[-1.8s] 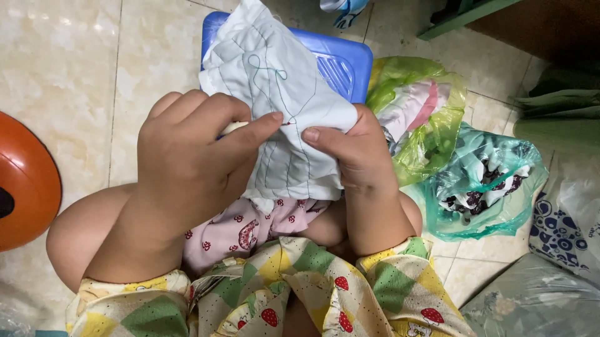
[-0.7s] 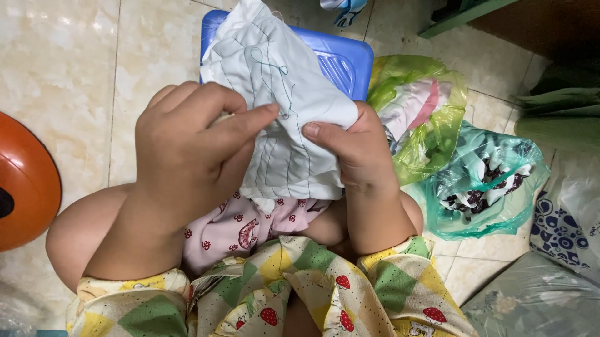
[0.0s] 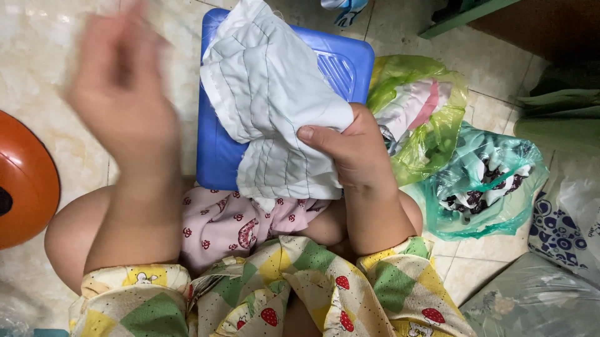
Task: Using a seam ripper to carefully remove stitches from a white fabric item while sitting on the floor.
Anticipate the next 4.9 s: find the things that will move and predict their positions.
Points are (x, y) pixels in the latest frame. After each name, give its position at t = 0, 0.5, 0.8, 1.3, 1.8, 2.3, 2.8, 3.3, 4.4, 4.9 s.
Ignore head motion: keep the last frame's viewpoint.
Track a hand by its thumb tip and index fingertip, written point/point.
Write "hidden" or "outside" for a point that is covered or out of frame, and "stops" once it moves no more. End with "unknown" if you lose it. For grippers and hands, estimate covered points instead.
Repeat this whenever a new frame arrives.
cream-handled seam ripper: (243, 120) (241, 117) (246, 120) (247, 121) (248, 121) (253, 112) (131, 90) (245, 119) stops
left hand: (144, 31)/(149, 12) (259, 127)/(279, 113) (262, 131)/(283, 117) (176, 45)/(184, 27) (265, 133)/(284, 116) (268, 123)/(287, 114) (147, 34)/(157, 47) (260, 129)/(281, 115) stops
right hand: (308, 136)/(303, 120) (316, 131)/(312, 113) (315, 131)/(310, 115) (312, 136)/(309, 117) (318, 131)/(314, 112) (313, 130)/(311, 111) stops

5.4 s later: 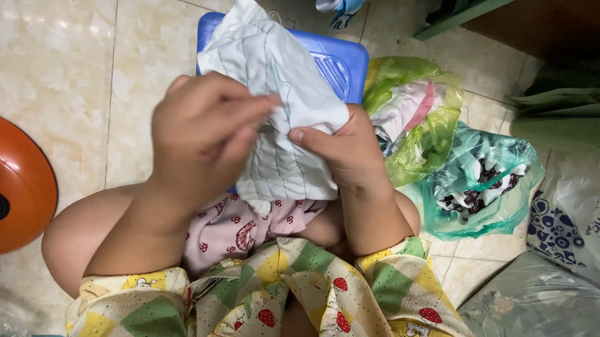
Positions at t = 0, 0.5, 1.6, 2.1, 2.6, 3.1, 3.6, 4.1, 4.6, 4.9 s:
cream-handled seam ripper: (200, 88) (153, 55) (214, 89) (252, 122) stops
left hand: (261, 116)/(277, 102) (178, 55)/(168, 9) (251, 99)/(239, 59) (264, 137)/(279, 108) (267, 132)/(282, 111) (86, 21)/outside (263, 133)/(284, 117) (233, 90)/(249, 70) (255, 123)/(278, 115) (263, 136)/(284, 120)
right hand: (299, 138)/(297, 118) (293, 143)/(291, 121) (298, 137)/(294, 107) (315, 129)/(317, 103) (316, 131)/(318, 98) (314, 131)/(320, 100) (316, 131)/(318, 101) (310, 135)/(314, 102) (316, 132)/(317, 103) (316, 131)/(317, 110)

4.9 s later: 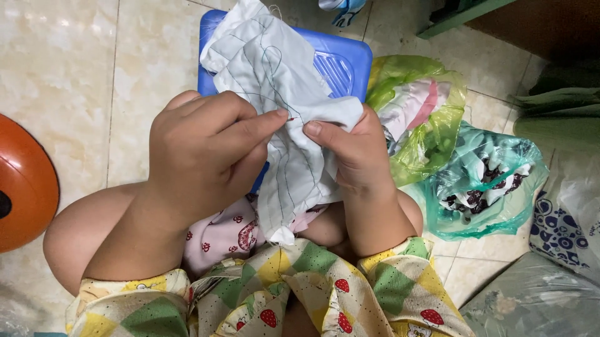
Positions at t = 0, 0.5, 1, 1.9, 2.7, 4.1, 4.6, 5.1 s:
left hand: (260, 138)/(281, 122) (128, 34)/(121, 2) (261, 137)/(281, 121) (121, 26)/outside (258, 138)/(280, 121) (261, 140)/(282, 124) (111, 27)/outside (258, 138)/(281, 123)
right hand: (314, 132)/(315, 111) (309, 137)/(309, 111) (316, 131)/(315, 108) (309, 133)/(308, 122) (318, 132)/(316, 115) (315, 132)/(312, 117) (312, 136)/(308, 122) (316, 129)/(312, 115)

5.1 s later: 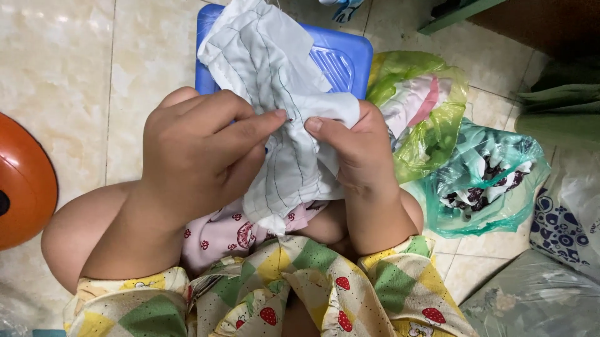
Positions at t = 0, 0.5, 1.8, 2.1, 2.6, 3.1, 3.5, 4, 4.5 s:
cream-handled seam ripper: (251, 124) (254, 124) hidden (252, 126) (256, 126) (257, 125) (261, 124) (260, 123) (144, 40)
left hand: (258, 137)/(281, 121) (261, 135)/(283, 122) (233, 112)/(256, 91) (260, 138)/(281, 122) (265, 138)/(285, 124) (268, 138)/(287, 122) (267, 133)/(288, 119) (271, 131)/(289, 119) (155, 44)/(152, 9)
right hand: (316, 127)/(313, 113) (314, 129)/(311, 115) (313, 132)/(308, 119) (311, 131)/(310, 119) (312, 131)/(310, 118) (314, 128)/(312, 116) (320, 124)/(318, 111) (315, 127)/(314, 113) (292, 149)/(291, 125)

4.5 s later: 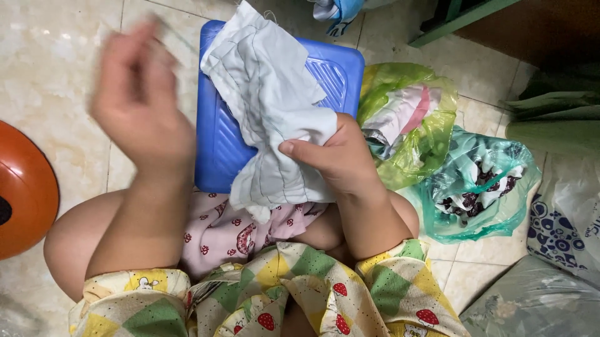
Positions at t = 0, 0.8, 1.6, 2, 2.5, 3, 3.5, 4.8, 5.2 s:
white fabric with green stitching: (274, 114) (290, 107) (286, 110) (290, 108) (290, 107) (284, 107) (290, 106) stops
cream-handled seam ripper: (150, 49) (260, 125) stops
left hand: (160, 53)/(158, 20) (267, 137)/(290, 122) (109, 34)/(101, 5) (266, 137)/(286, 123) (270, 137)/(289, 123) (122, 22)/(126, 2) (263, 137)/(284, 126) (268, 136)/(289, 122) (273, 133)/(290, 120)
right hand: (290, 152)/(289, 129) (312, 134)/(315, 112) (310, 137)/(309, 120) (315, 130)/(314, 114) (315, 132)/(312, 117) (311, 136)/(307, 121) (315, 133)/(312, 116) stops

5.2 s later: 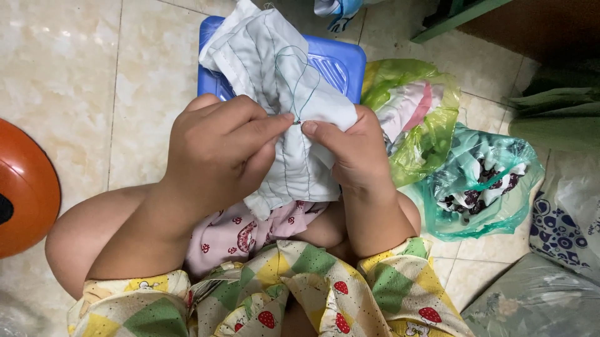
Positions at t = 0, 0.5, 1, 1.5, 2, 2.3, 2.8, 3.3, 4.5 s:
white fabric with green stitching: (287, 107) (272, 110) (273, 98) (267, 96) (268, 98) (274, 101) (280, 107) stops
cream-handled seam ripper: (260, 125) (174, 84) (178, 96) (182, 108) (75, 40) (103, 48) (219, 108) (148, 67) hidden
left hand: (271, 134)/(288, 122) (201, 60)/(205, 36) (230, 93)/(237, 67) (197, 68)/(195, 36) (84, 27)/outside (116, 55)/(102, 21) (239, 106)/(237, 100) (161, 73)/(161, 43) (229, 137)/(249, 116)
right hand: (313, 129)/(311, 116) (293, 147)/(293, 131) (298, 133)/(298, 106) (295, 138)/(298, 123) (307, 139)/(307, 120) (312, 141)/(311, 125) (326, 137)/(325, 130) (328, 137)/(321, 122) (331, 138)/(321, 122)

